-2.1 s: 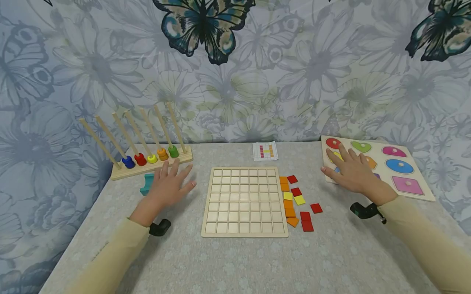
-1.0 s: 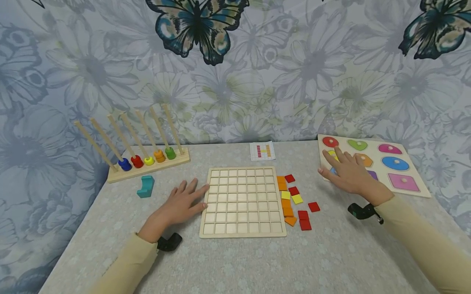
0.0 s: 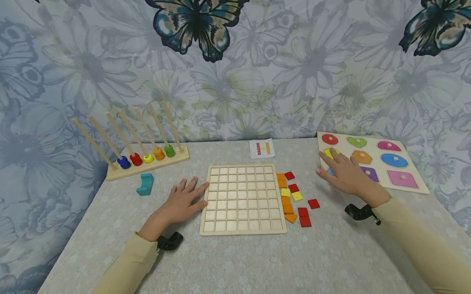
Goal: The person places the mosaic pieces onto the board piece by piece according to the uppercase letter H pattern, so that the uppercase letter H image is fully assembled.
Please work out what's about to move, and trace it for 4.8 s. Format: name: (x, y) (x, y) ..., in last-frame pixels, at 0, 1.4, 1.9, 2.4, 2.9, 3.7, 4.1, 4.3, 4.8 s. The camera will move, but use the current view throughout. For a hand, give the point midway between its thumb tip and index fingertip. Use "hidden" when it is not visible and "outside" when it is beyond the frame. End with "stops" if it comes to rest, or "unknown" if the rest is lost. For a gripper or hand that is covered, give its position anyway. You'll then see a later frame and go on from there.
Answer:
red square mosaic tile: (313, 203) (313, 202) (315, 200) (315, 200) (315, 200) (314, 195) (297, 182) (288, 177) (262, 170)
right hand: (311, 163) (305, 204) (306, 202) (306, 202) (306, 202) (304, 197) (288, 184) (279, 179) (253, 173)

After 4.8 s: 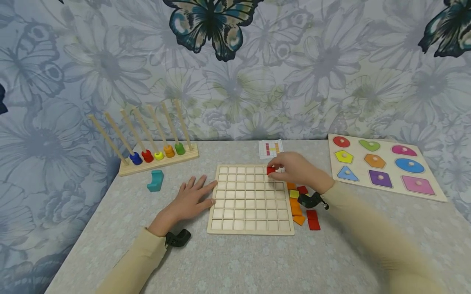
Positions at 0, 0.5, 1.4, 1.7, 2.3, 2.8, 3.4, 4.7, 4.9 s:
red square mosaic tile: (271, 171) (254, 170) (241, 175) stops
right hand: (262, 173) (245, 173) (233, 177) (233, 178) (233, 178) (232, 179) (235, 176) (290, 174) (290, 175)

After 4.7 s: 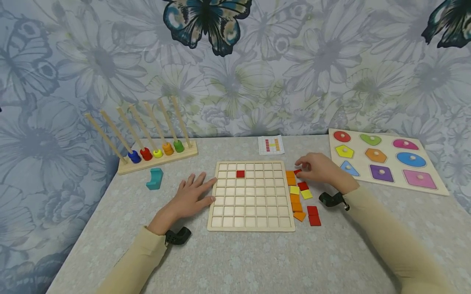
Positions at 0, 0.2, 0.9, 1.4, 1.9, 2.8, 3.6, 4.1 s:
red square mosaic tile: (298, 172) (298, 172) (299, 172) (299, 172) (299, 170) (297, 169) (268, 168) (250, 172)
right hand: (290, 171) (290, 172) (291, 173) (292, 173) (292, 172) (289, 171) (259, 171) (243, 174)

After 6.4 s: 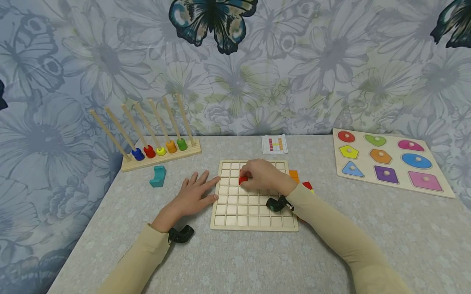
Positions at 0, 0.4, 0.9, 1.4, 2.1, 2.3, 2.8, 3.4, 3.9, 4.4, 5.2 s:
red square mosaic tile: (308, 185) (308, 185) hidden hidden (305, 185) (304, 182) (305, 182) (305, 180) (305, 180) (305, 180) (276, 174)
right hand: (236, 182) (236, 183) (251, 177) (286, 179) (298, 185) (297, 184) (298, 184) (299, 183) (299, 183) (298, 182) (270, 177)

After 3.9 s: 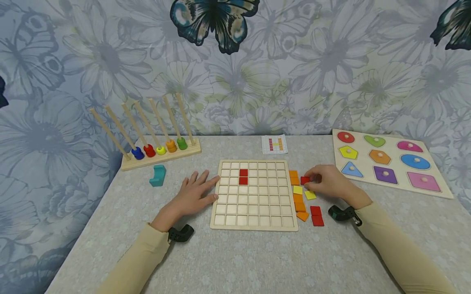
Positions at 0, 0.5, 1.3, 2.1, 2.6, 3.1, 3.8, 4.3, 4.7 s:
red square mosaic tile: (305, 180) (305, 180) (276, 174) (257, 181) (250, 184) (245, 186) stops
right hand: (299, 183) (298, 182) (270, 177) (251, 182) (244, 185) (239, 188) (237, 190) (237, 190) (242, 188)

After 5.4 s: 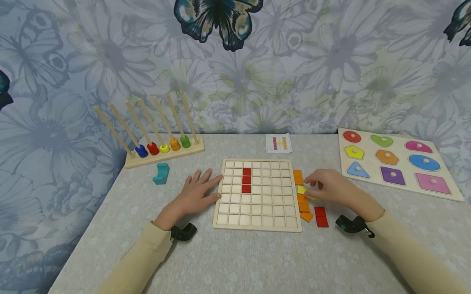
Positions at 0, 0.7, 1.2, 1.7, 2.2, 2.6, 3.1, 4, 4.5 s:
red square mosaic tile: (320, 212) (320, 212) (320, 207) (320, 206) (320, 207) (320, 207) (321, 204) (293, 192) (267, 190)
right hand: (299, 190) (313, 208) (314, 207) (314, 208) (313, 208) (313, 208) (315, 207) (287, 194) (264, 191)

